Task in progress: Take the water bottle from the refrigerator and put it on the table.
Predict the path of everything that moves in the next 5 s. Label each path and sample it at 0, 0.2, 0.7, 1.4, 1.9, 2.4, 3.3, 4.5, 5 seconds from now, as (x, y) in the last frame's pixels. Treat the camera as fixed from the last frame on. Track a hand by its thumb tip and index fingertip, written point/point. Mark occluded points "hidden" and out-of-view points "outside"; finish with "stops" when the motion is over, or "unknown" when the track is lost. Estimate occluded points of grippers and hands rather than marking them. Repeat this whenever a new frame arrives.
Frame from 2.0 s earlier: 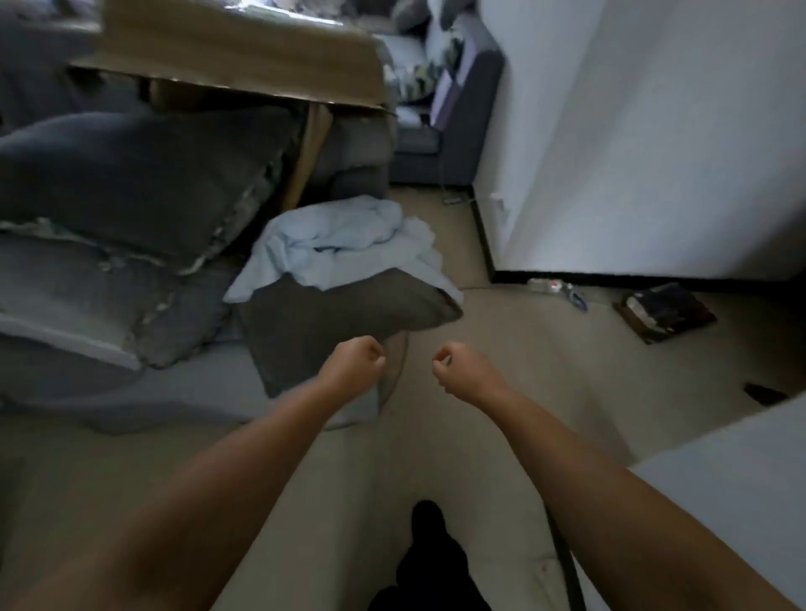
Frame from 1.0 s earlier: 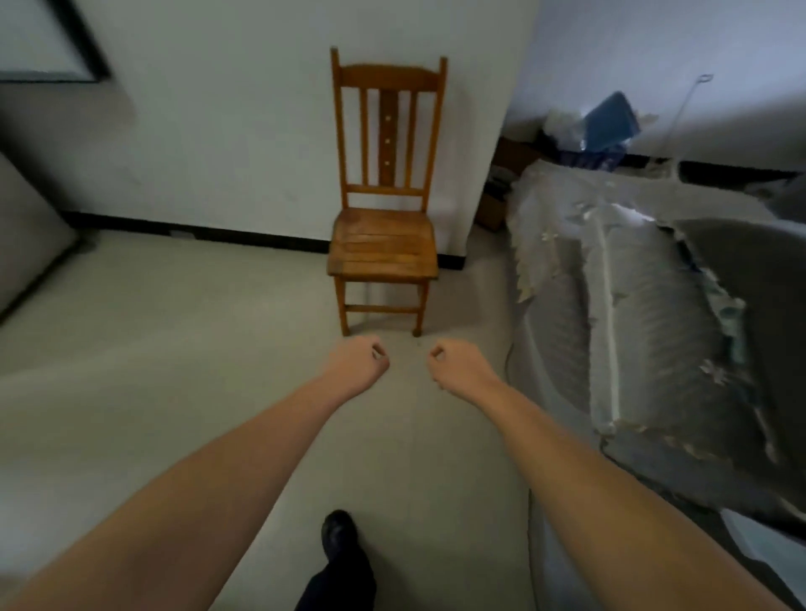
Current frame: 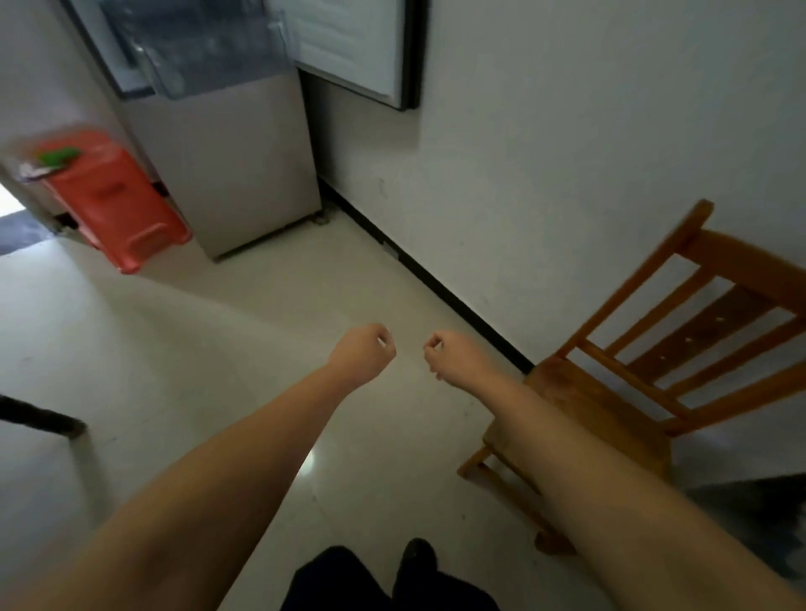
clear water bottle with red-white label: hidden hidden hidden (163, 84) (163, 84) (163, 84) (166, 76) outside (250, 13)
clear water bottle with red-white label: hidden hidden hidden (233, 26) (233, 26) (233, 26) (240, 41) outside (296, 11)
left hand: (385, 342)/(389, 346) (357, 292)/(361, 297) (290, 158)/(295, 167) (230, 35)/(231, 40) outside/(177, 5) (174, 64)/(157, 69) (171, 64)/(151, 76) outside outside/(260, 9)
right hand: (426, 347)/(427, 357) (403, 294)/(404, 305) (325, 154)/(327, 164) (255, 39)/(257, 48) outside (228, 27)/(236, 36) (230, 39)/(244, 43) outside outside

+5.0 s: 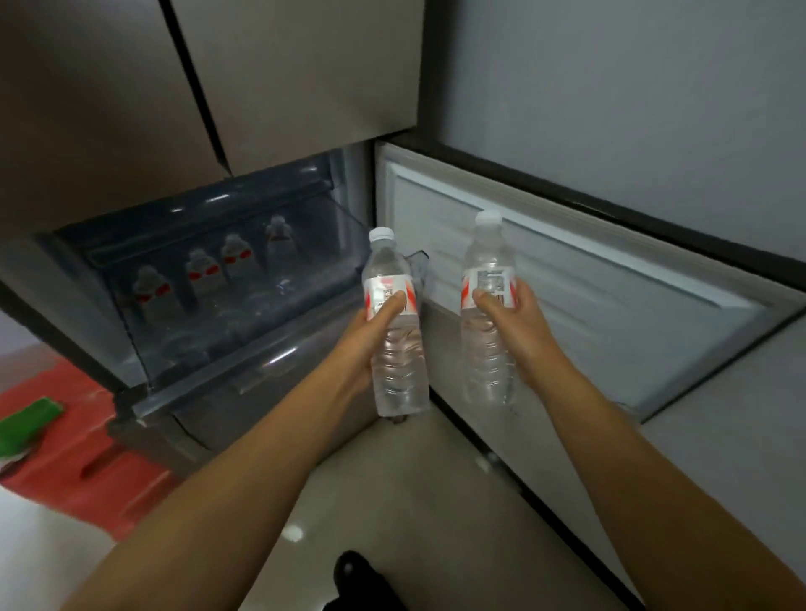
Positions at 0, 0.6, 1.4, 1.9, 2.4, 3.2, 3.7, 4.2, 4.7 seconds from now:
clear water bottle with red-white label: (394, 325) (740, 530) outside hidden hidden hidden hidden hidden hidden
clear water bottle with red-white label: (489, 311) outside hidden hidden hidden hidden hidden hidden hidden
left hand: (405, 297)/(409, 305) (799, 531)/(779, 519) unknown
right hand: (472, 293)/(487, 280) outside unknown

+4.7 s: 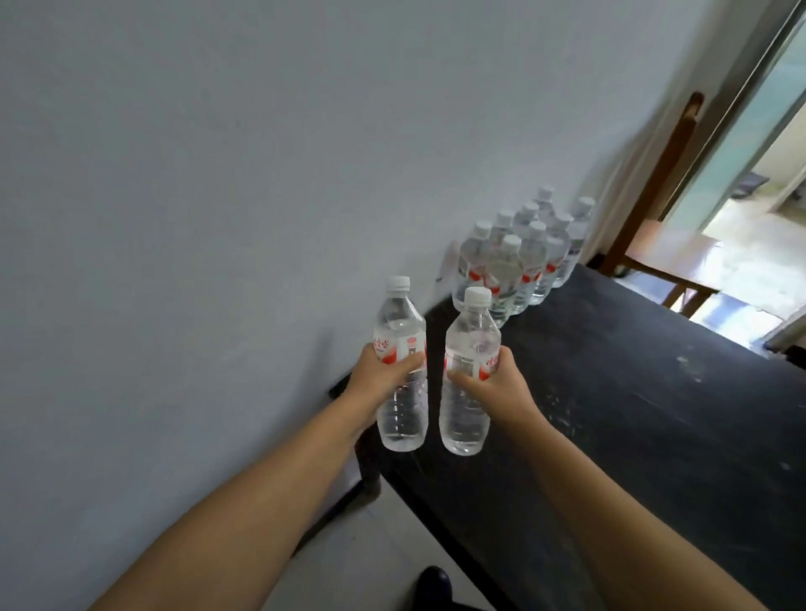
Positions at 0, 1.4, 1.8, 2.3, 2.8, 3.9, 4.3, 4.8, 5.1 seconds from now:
clear water bottle with red-white label: (401, 367) (444, 274) (448, 279) (448, 279) hidden hidden hidden hidden hidden
clear water bottle with red-white label: (470, 373) (476, 295) (478, 294) (478, 294) hidden hidden hidden hidden hidden
left hand: (421, 360)/(412, 352) (460, 294)/(446, 283) (422, 312)/(406, 303) (288, 388)/(292, 401) outside unknown
right hand: (444, 372)/(469, 357) (460, 309)/(492, 299) (456, 328)/(468, 316) (346, 396)/(347, 401) outside unknown

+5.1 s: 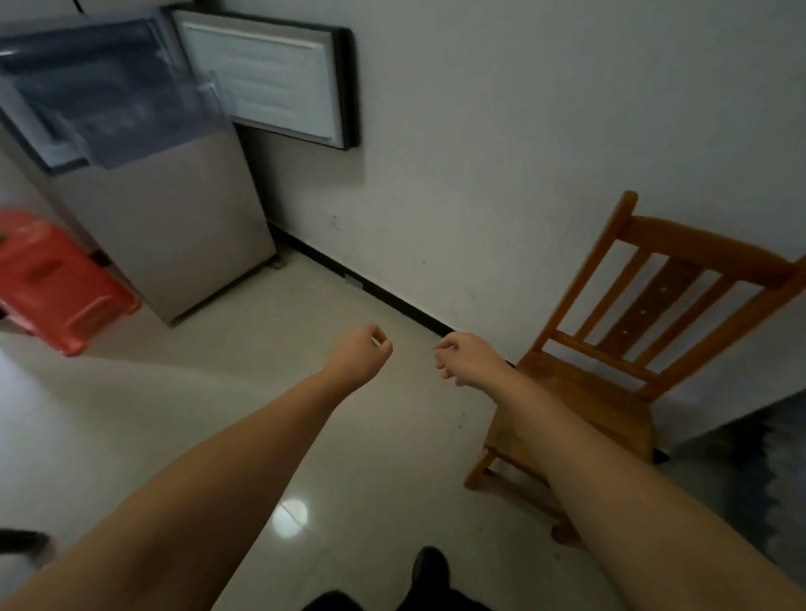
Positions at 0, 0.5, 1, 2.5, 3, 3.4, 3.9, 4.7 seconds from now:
clear water bottle with red-white label: hidden hidden (116, 104) (116, 104) (116, 104) (131, 115) (135, 121) (144, 73)
clear water bottle with red-white label: hidden hidden (138, 94) (138, 94) (138, 94) (145, 97) (153, 105) (165, 54)
left hand: (387, 342)/(385, 347) (307, 272)/(307, 279) (221, 171)/(224, 179) (125, 95)/(126, 106) (133, 107)/(120, 101) (130, 106)/(127, 115) (140, 100)/(132, 110) (136, 46)/(150, 63)
right hand: (435, 349)/(433, 354) (350, 273)/(348, 277) (254, 171)/(253, 177) (132, 89)/(139, 99) (140, 106)/(151, 109) (142, 106)/(154, 113) (139, 104)/(153, 115) (146, 37)/(152, 61)

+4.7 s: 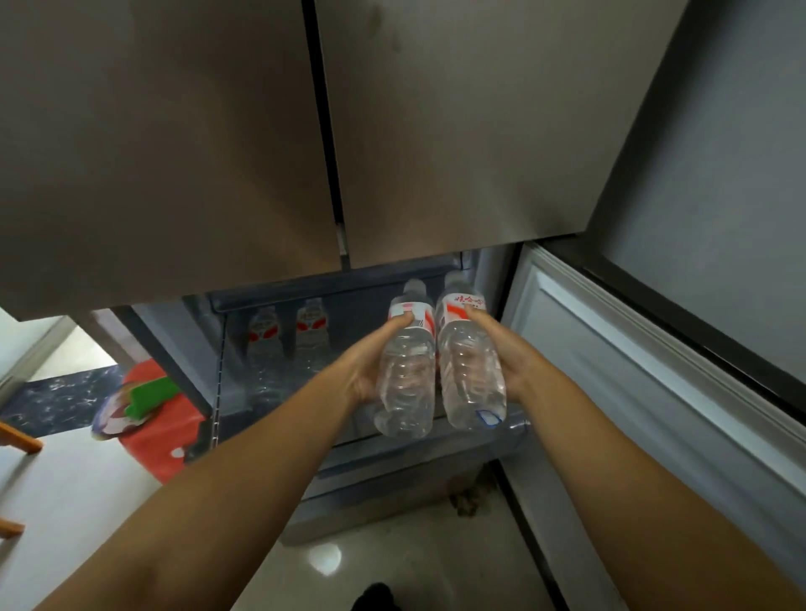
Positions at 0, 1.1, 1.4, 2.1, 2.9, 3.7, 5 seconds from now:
clear water bottle with red-white label: (408, 362) outside hidden hidden hidden hidden hidden
clear water bottle with red-white label: (469, 354) outside hidden hidden hidden hidden hidden
left hand: (419, 318)/(429, 345) outside unknown
right hand: (449, 307)/(434, 331) outside unknown

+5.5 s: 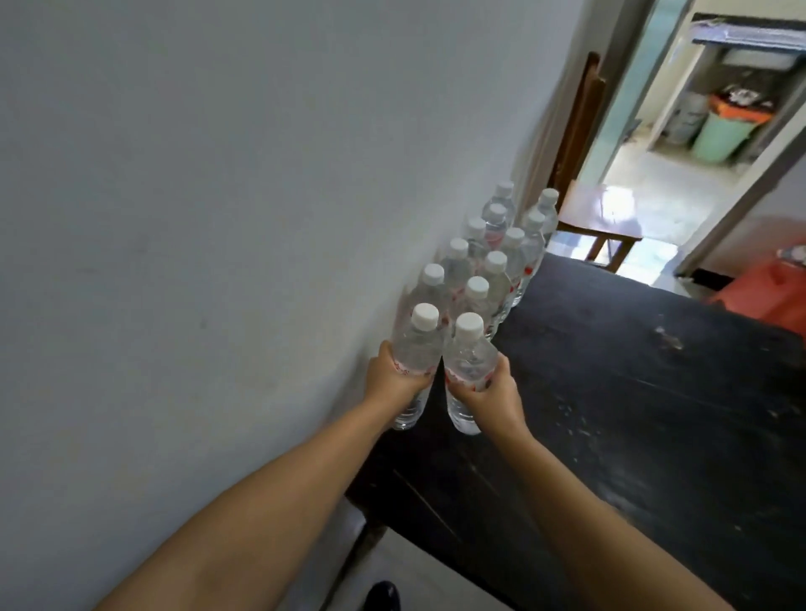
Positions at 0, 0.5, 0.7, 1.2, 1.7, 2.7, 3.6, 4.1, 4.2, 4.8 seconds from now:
clear water bottle with red-white label: (414, 364) (413, 338) (413, 339) (410, 337) (410, 337) hidden hidden hidden hidden hidden
clear water bottle with red-white label: (470, 374) (457, 352) (456, 351) (454, 352) (454, 352) hidden hidden hidden hidden hidden
left hand: (446, 363)/(414, 347) (437, 347)/(421, 332) (437, 347)/(411, 331) (428, 375)/(417, 361) (415, 435)/(396, 414) unknown
right hand: (448, 377)/(478, 350) (438, 357)/(473, 338) (435, 358)/(472, 337) (454, 382)/(489, 347) (479, 441)/(481, 400) outside unknown

